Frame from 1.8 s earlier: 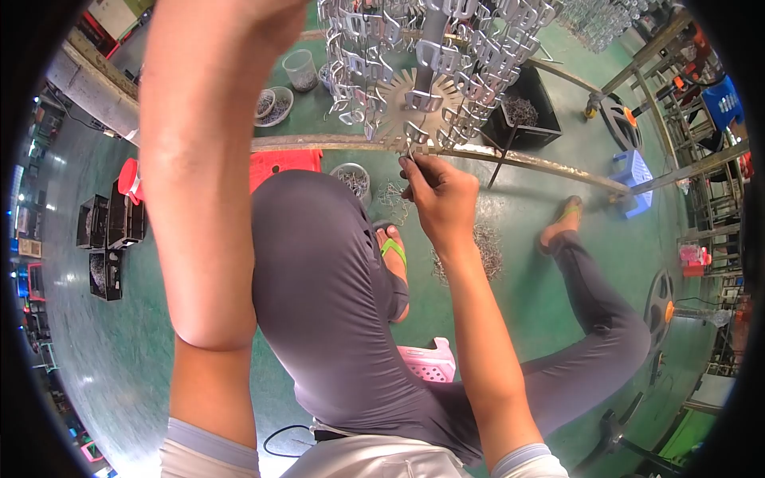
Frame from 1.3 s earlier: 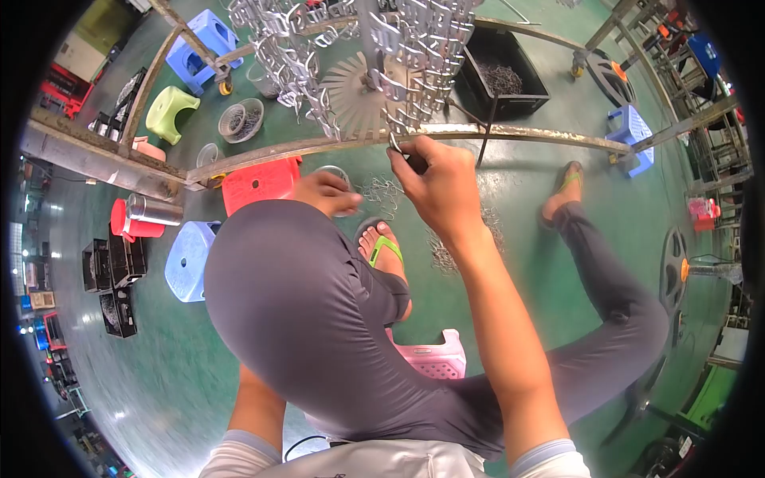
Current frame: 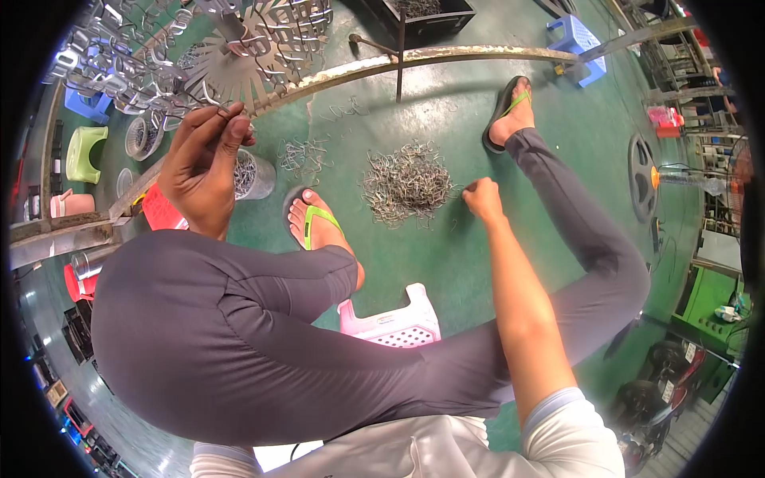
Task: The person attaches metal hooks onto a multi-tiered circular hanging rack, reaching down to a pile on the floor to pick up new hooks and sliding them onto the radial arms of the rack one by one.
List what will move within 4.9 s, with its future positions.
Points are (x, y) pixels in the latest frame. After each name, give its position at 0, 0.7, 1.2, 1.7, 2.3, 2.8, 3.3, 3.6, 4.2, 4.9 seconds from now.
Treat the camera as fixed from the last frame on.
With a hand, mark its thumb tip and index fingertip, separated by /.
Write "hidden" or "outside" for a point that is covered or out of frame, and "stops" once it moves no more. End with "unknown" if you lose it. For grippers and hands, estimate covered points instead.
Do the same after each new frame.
circular hanging rack with metal buckles: (227, 42) (220, 24) (218, 30) (218, 37) (214, 36) (204, 29) (213, 31) (224, 33) (226, 36) (208, 36)
chain of silver buckles: (167, 69) (200, 47) (205, 52) (220, 46) (254, 43) (260, 1) (267, 8) (276, 9) (287, 17) hidden
small wire hook: hidden hidden (267, 123) (266, 128) (262, 125) (250, 106) (262, 99) (267, 101) (266, 102) hidden
left hand: (235, 126)/(232, 107) (238, 122)/(239, 114) (244, 127)/(243, 125) (243, 130)/(239, 118) (271, 143)/(260, 129) (269, 122)/(257, 106) (230, 94)/(250, 91) (244, 94)/(260, 92) (249, 98)/(264, 92) (262, 134)/(280, 129)
right hand: (465, 190)/(469, 187) (447, 160)/(459, 163) (279, 140)/(293, 131) (271, 140)/(283, 131) (253, 138)/(269, 122) (249, 97)/(270, 90) (255, 83)/(274, 85) (262, 97)/(285, 96) (260, 96)/(283, 90) (284, 131)/(305, 125)

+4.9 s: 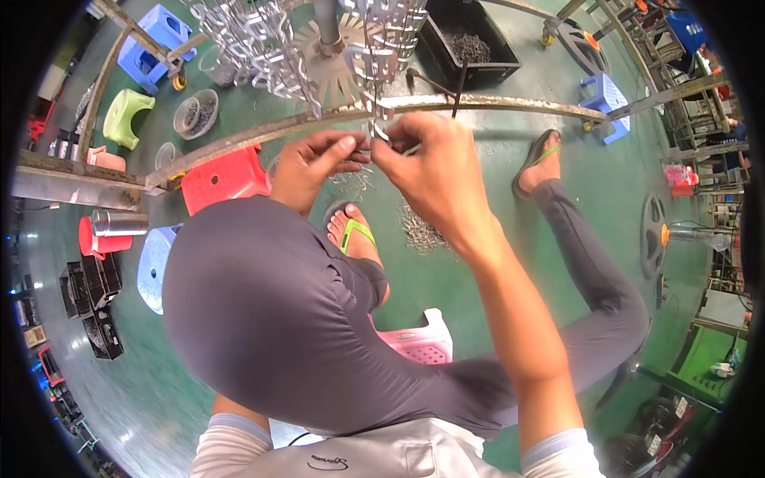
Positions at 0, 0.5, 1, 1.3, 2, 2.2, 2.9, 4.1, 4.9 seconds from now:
circular hanging rack with metal buckles: (329, 42) (340, 72) (353, 89) (373, 74) (328, 9) outside outside hidden hidden
chain of silver buckles: (365, 72) (345, 89) (367, 92) (380, 80) (326, 21) outside outside hidden hidden
left hand: (345, 142)/(357, 141) (349, 164)/(361, 162) (404, 238)/(415, 219) (426, 254)/(434, 246) (273, 265)/(270, 259) (317, 267)/(313, 264) (239, 181)/(243, 173) outside unknown
right hand: (380, 143)/(394, 143) (395, 164)/(397, 160) (427, 160)/(418, 152) (434, 151)/(427, 144) (409, 149)/(422, 154) (397, 153)/(410, 150) (366, 157)/(381, 167) (311, 54)/(335, 32) (308, 59)/(345, 57)

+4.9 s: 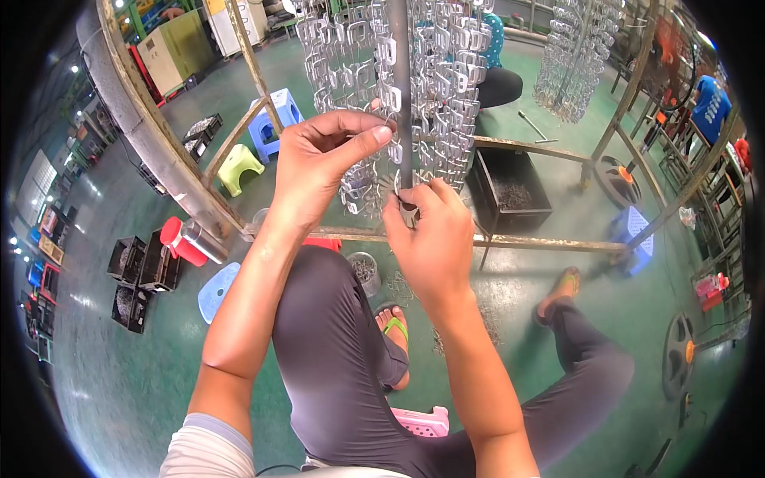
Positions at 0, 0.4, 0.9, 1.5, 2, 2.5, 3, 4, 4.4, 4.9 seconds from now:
circular hanging rack with metal buckles: (402, 102) (403, 98) (399, 98) (391, 91) (382, 88) (382, 98) (387, 133) (403, 169) (406, 189) (404, 194)
chain of silver buckles: (392, 105) (385, 102) (383, 110) (380, 104) (384, 99) (391, 104) (391, 138) (403, 184) (408, 197) (402, 205)
left hand: (383, 136)/(382, 128) (377, 136)/(379, 129) (372, 138)/(372, 130) (377, 138)/(379, 130) (382, 134)/(384, 130) (377, 124)/(376, 125) (377, 132)/(374, 133) (363, 202)/(360, 196) (399, 275)/(393, 270) (406, 228)/(404, 220)
right hand: (395, 202)/(406, 204) (391, 184)/(408, 177) (394, 161)/(402, 157) (396, 164)/(403, 159) (391, 94)/(413, 107) (406, 91)/(432, 109) (435, 192)/(444, 187) (402, 234)/(407, 238) (408, 233)/(415, 236) (402, 238)/(410, 240)

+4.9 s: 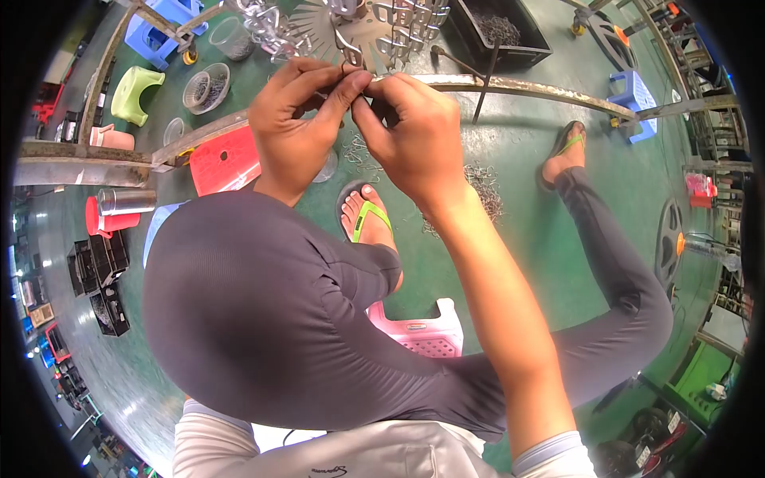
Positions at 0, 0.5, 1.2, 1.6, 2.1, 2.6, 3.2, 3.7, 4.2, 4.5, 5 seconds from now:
circular hanging rack with metal buckles: (347, 22) (347, 35) (354, 28) (348, 34) (346, 23) (349, 15) (341, 6) (341, 7) (337, 7) outside outside
chain of silver buckles: (347, 42) (347, 38) (352, 36) (351, 39) (345, 37) (348, 27) (356, 15) (385, 23) (398, 10) outside outside
small wire hook: (356, 69) (355, 64) (357, 61) (355, 62) (354, 65) (357, 59) (362, 55) (373, 88) hidden hidden hidden
small wire hook: hidden hidden hidden (398, 194) (387, 133) (373, 93) (370, 87) (374, 96) (367, 90) (373, 79) (381, 64)
left hand: (362, 83)/(355, 69) (363, 83)/(358, 69) (364, 75)/(362, 69) (365, 77)/(362, 69) (361, 80)/(356, 71) (363, 75)/(359, 66) (367, 67)/(361, 60) (366, 105)/(363, 92) (374, 105)/(368, 95) (358, 86)/(365, 90) (357, 49)/(369, 55)
right hand: (359, 104)/(376, 105) (400, 216)/(410, 222) (410, 187)/(415, 190) (403, 197)/(408, 195) (390, 138)/(398, 131) (381, 105)/(385, 88) (378, 100)/(381, 85) (379, 94)/(384, 84) (369, 79)/(384, 78) (382, 56)/(394, 60) (387, 51)/(402, 52)

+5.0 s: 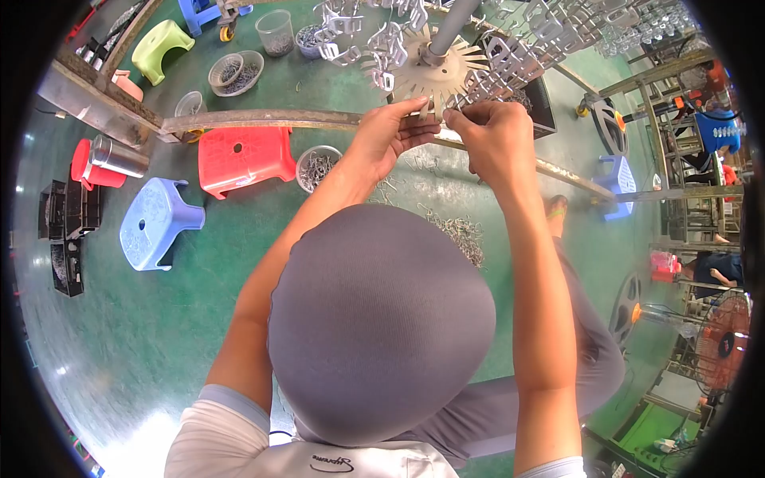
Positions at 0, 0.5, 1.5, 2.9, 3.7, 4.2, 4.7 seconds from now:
circular hanging rack with metal buckles: (440, 50) (449, 55) (455, 16) outside (466, 1) (468, 22) (469, 8)
chain of silver buckles: hidden hidden (423, 15) outside (442, 40) (424, 53) (421, 51)
left hand: (421, 98)/(426, 106) (425, 102)/(431, 108) (401, 113)/(421, 117) (402, 174)/(393, 166) (420, 193)/(418, 155) (412, 209)/(416, 180) (418, 187)/(408, 180)
right hand: (456, 114)/(462, 117) (458, 120)/(464, 123) (412, 81)/(419, 72) (394, 206)/(412, 156) (437, 196)/(438, 171) (436, 208)/(423, 187) (445, 183)/(420, 172)

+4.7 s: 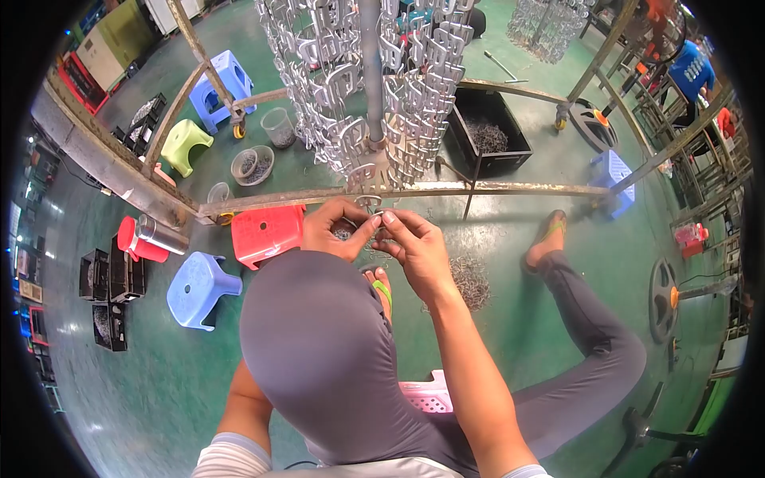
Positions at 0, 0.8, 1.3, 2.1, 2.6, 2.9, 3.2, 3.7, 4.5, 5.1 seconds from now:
circular hanging rack with metal buckles: (373, 90) (376, 128) (376, 159) (367, 157) (382, 147) (379, 145) (380, 145) (368, 134) (385, 129) (394, 128)
chain of silver buckles: (353, 131) (355, 140) (353, 154) (370, 164) (362, 153) (366, 164) (384, 166) (405, 146) (430, 139) (440, 139)
small wire hook: hidden hidden hidden (432, 307) (390, 214) (383, 221) (382, 221) (380, 202) (400, 192) (404, 193)
left hand: (374, 222)/(368, 219) (375, 197)/(373, 187) (384, 198)/(380, 185) (383, 198)/(380, 187) (379, 210)/(379, 201) (378, 218)/(376, 204) (379, 229)/(380, 217) (380, 213)/(377, 209) (378, 181)/(388, 185) (385, 182)/(397, 184)
right hand: (388, 214)/(378, 212) (456, 272)/(461, 267) (473, 284)/(479, 275) (435, 304)/(432, 307) (397, 221)/(404, 218) (388, 222)/(394, 218) (387, 221)/(390, 215) (383, 195)/(393, 197) (405, 186)/(411, 194) (408, 187)/(414, 194)

